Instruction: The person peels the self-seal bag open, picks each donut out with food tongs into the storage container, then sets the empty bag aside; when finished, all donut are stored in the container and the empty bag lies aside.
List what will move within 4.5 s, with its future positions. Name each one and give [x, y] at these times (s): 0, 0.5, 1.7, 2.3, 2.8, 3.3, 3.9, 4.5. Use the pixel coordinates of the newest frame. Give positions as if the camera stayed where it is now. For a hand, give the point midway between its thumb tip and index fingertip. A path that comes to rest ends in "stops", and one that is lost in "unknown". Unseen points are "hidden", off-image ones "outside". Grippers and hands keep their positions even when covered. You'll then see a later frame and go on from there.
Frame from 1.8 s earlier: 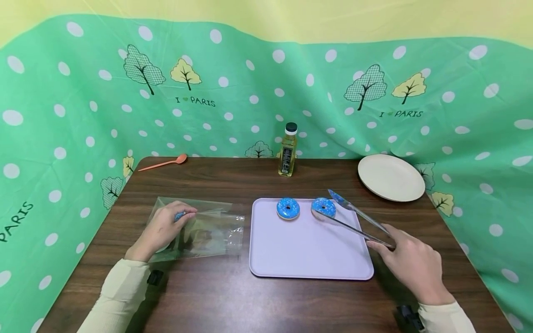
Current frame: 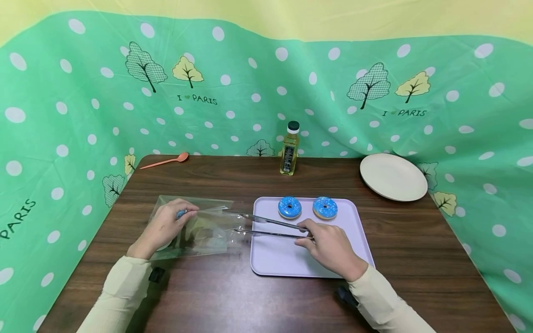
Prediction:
metal food tongs: [268, 227] [239, 225] [211, 219] [206, 215] [215, 215] [224, 218] [221, 216] [240, 219]
blue sprinkled donut: [181, 216] [181, 216] [181, 216] [181, 216] [183, 216] [191, 218] [192, 217] [210, 216]
right hand: [304, 237] [272, 229] [236, 222] [230, 218] [241, 217] [247, 222] [244, 217] [268, 225]

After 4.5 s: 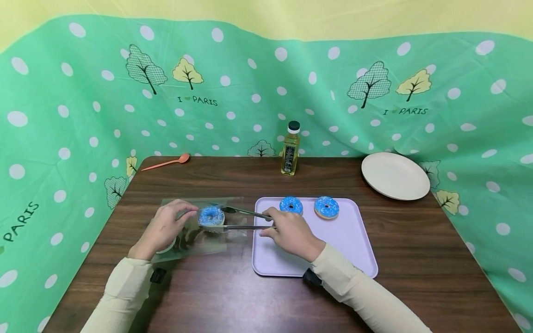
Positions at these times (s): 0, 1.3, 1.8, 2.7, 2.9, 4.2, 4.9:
metal food tongs: [242, 219] [305, 233] [326, 243] [364, 249] [372, 253] [350, 241] [302, 223]
blue sprinkled donut: [212, 217] [268, 224] [288, 233] [324, 239] [330, 241] stops
right hand: [269, 226] [335, 246] [357, 257] [399, 262] [407, 265] [382, 252] [331, 231]

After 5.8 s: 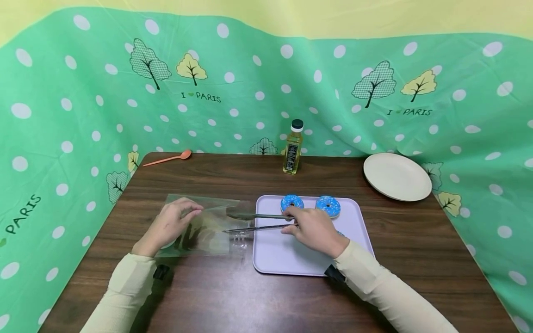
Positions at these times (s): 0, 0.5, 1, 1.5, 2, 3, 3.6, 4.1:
metal food tongs: [261, 223] [240, 223] [221, 224] [209, 223] [206, 226] [219, 224] [234, 224] [247, 224]
red sprinkled donut: hidden hidden hidden hidden hidden [182, 233] [195, 230] [211, 227]
right hand: [290, 224] [265, 223] [249, 223] [234, 220] [230, 221] [244, 224] [261, 224] [278, 226]

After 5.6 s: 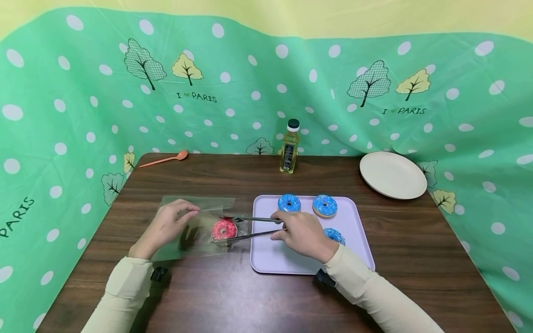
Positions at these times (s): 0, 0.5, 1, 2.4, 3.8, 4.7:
metal food tongs: [254, 228] [270, 225] [302, 229] [322, 235] [386, 224] [396, 236]
red sprinkled donut: [224, 231] [242, 226] [271, 227] [288, 238] stops
left hand: [204, 212] [204, 212] [205, 213] [206, 216] [211, 226] [210, 230]
right hand: [278, 228] [302, 229] [335, 237] [355, 243] [415, 242] [420, 261]

